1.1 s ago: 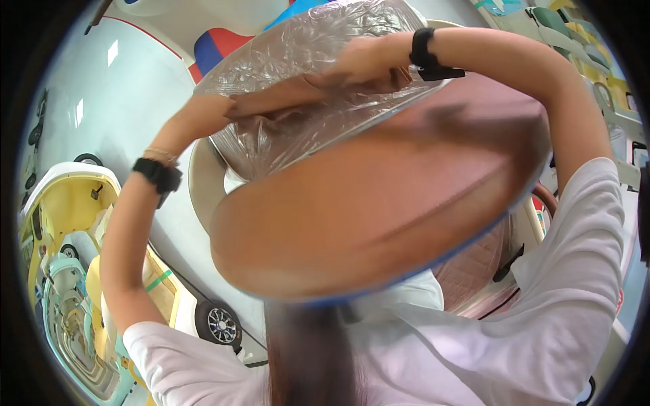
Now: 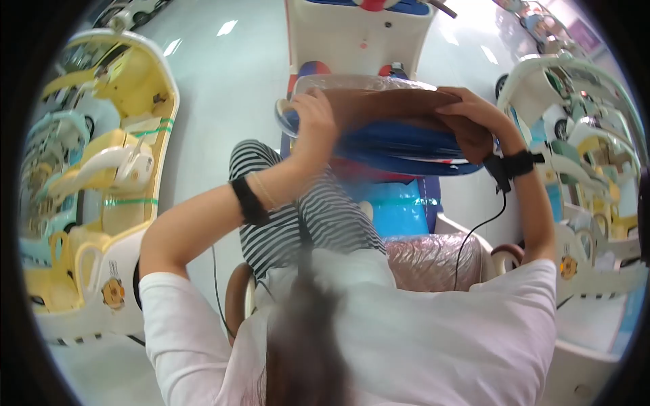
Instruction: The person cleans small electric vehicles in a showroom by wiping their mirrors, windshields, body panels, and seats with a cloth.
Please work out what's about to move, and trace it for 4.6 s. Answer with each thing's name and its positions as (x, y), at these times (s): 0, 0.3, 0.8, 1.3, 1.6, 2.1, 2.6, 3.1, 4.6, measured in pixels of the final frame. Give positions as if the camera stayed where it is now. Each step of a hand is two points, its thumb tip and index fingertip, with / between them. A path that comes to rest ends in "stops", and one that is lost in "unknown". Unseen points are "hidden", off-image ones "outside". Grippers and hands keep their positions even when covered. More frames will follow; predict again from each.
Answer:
brown cleaning cloth: (394, 106) (375, 105) (377, 101) (349, 72) (294, 78) (167, 101) (138, 81) (144, 30) outside
left hand: (311, 113)/(313, 88) (307, 117)/(307, 92) (308, 106)/(316, 84) (306, 95)/(315, 86) (258, 92)/(262, 91) (141, 116)/(147, 114) (111, 80)/(113, 72) (143, 30)/(145, 25) outside
right hand: (439, 110)/(430, 96) (439, 114)/(436, 97) (443, 115)/(447, 102) (375, 71)/(390, 68) (333, 72)/(337, 62) (185, 91)/(192, 89) (147, 68)/(154, 67) (145, 27)/(148, 25) outside

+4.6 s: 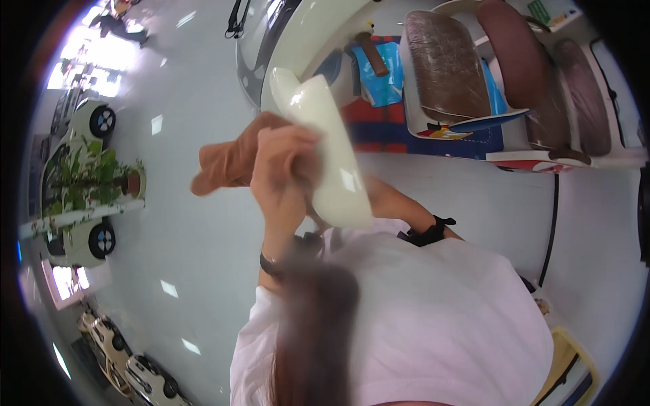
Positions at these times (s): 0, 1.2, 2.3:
brown cleaning cloth: (242, 157) (166, 86) (165, 45)
left hand: (296, 156)/(306, 148) (156, 137)/(159, 129) (175, 49)/(188, 42)
right hand: (343, 206)/(333, 198) (179, 48)/(182, 45) unknown

